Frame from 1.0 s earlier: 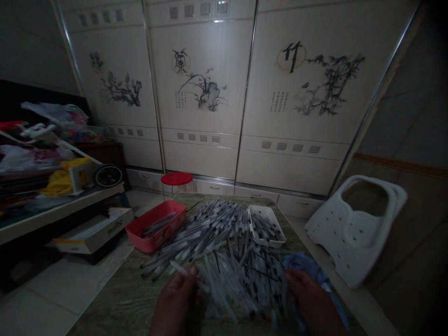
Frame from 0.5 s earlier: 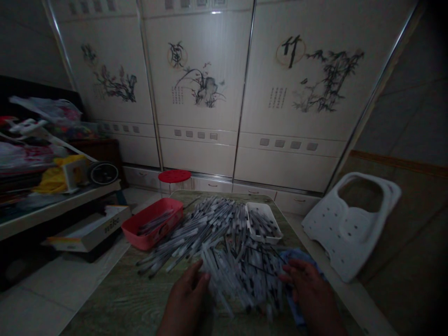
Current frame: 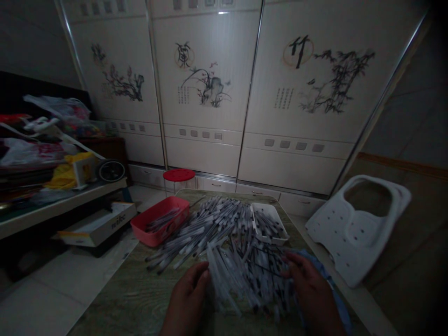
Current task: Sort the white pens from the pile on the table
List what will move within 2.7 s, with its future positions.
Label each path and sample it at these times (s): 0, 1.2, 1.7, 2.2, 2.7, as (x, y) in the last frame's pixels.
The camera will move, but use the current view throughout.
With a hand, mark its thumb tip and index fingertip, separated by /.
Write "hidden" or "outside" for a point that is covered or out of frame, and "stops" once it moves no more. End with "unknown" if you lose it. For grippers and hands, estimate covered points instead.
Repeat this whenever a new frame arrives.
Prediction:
left hand: (209, 270)/(212, 266) (226, 306)/(228, 276) (227, 311)/(229, 277) (221, 287)/(221, 266) (217, 269)/(222, 272)
right hand: (291, 261)/(287, 257) (224, 238)/(225, 229) (216, 233)/(218, 226) (251, 261)/(253, 260) (257, 273)/(249, 300)

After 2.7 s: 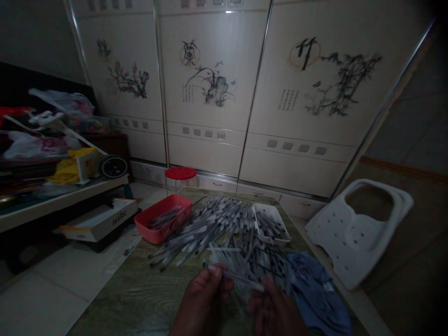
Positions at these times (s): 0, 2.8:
translucent white pen: (232, 275) (193, 269)
left hand: (222, 268)/(226, 271) (192, 256)/(193, 263)
right hand: (261, 272)/(252, 299) (240, 293)/(239, 315)

